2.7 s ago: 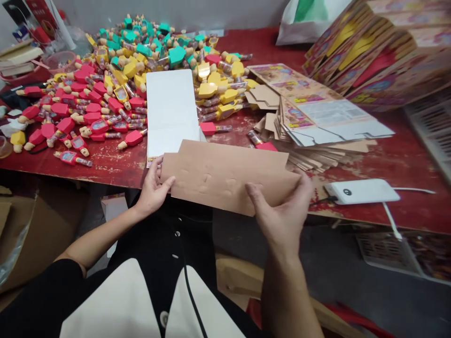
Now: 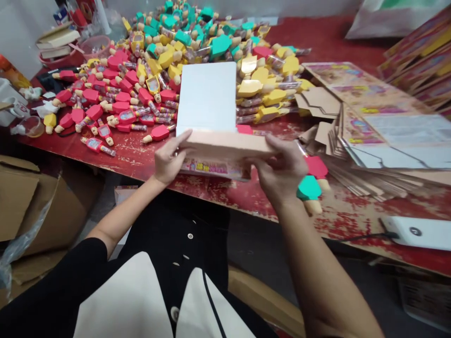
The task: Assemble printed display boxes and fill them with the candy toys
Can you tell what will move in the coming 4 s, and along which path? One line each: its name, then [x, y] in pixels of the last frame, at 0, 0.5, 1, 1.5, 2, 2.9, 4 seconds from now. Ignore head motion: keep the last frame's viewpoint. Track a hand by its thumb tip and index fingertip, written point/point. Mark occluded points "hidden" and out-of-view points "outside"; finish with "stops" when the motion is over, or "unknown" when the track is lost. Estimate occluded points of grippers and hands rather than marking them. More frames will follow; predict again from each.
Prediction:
brown cardboard insert: [227, 146] [226, 209] [220, 209] [231, 199] [242, 194] [246, 199] [223, 170]
printed display box with white interior: [208, 117] [233, 149] [255, 146] [258, 151] [266, 156] [271, 160] [273, 148]
left hand: [192, 149]/[190, 134] [192, 204]/[185, 191] [186, 194]/[188, 187] [197, 196]/[198, 176] [206, 194]/[206, 176] [220, 181]/[225, 179] [198, 148]/[208, 137]
right hand: [250, 158]/[264, 139] [244, 219]/[269, 213] [252, 218]/[252, 210] [254, 216]/[270, 208] [270, 218]/[278, 209] [257, 203]/[262, 189] [222, 183]/[241, 165]

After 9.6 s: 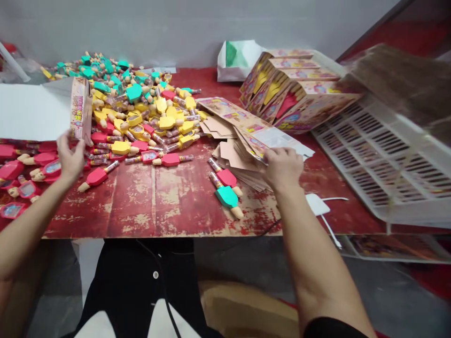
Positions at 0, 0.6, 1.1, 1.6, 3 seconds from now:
printed display box with white interior: [49, 111] [48, 134] stops
printed display box with white interior: [254, 127] [259, 126] [253, 139] [244, 161] [244, 161]
bunch of flat brown cardboard inserts: hidden hidden [260, 136] [167, 195] [155, 181]
left hand: [82, 137]/[70, 129] [164, 192]/[171, 187] [190, 177]/[198, 187] [157, 215]/[157, 200] [146, 213]/[143, 205]
right hand: [261, 161]/[262, 156] [252, 149]/[245, 149] [292, 151]/[285, 139] unknown

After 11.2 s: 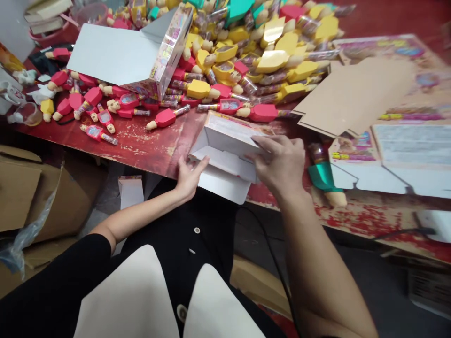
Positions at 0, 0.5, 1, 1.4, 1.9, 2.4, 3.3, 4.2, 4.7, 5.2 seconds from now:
printed display box with white interior: [227, 158] [248, 60] [240, 117] [235, 106] [278, 66] [263, 104] stops
brown cardboard insert: hidden hidden hidden [361, 92] outside [420, 225] outside [367, 260] [415, 265] [246, 175]
left hand: [208, 157]/[194, 152] [232, 176]/[263, 171] [214, 179]/[238, 177] [223, 172]/[240, 170] [253, 179]/[251, 170] [376, 206]/[363, 189] [417, 279]/[381, 217] [347, 272]/[352, 246] [311, 201]/[279, 150] [185, 184]/[178, 144]
right hand: [249, 151]/[251, 140] [379, 144]/outside [315, 62]/[336, 64] [298, 136]/[318, 117] [387, 203]/[381, 178] [315, 282]/outside [357, 285]/[430, 290] [423, 290]/outside outside [270, 192]/[318, 157]

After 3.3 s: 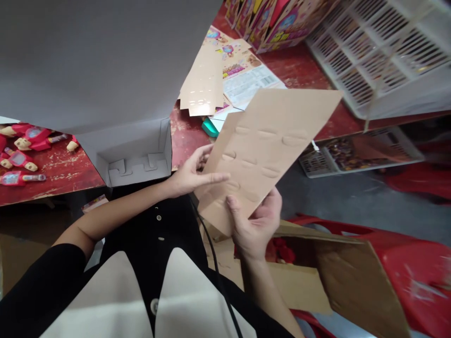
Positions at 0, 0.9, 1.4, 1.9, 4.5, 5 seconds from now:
brown cardboard insert: [264, 150] [219, 178] [229, 168] [140, 161] hidden hidden
left hand: [233, 175]/[223, 148] [212, 191]/[217, 173] [177, 159]/[155, 134] [101, 191]/[79, 162] unknown
right hand: [227, 196]/[255, 176] [239, 180]/[291, 120] [240, 164]/[269, 135] [168, 164]/[173, 130] [127, 115]/[131, 107] [62, 15]/[72, 11]

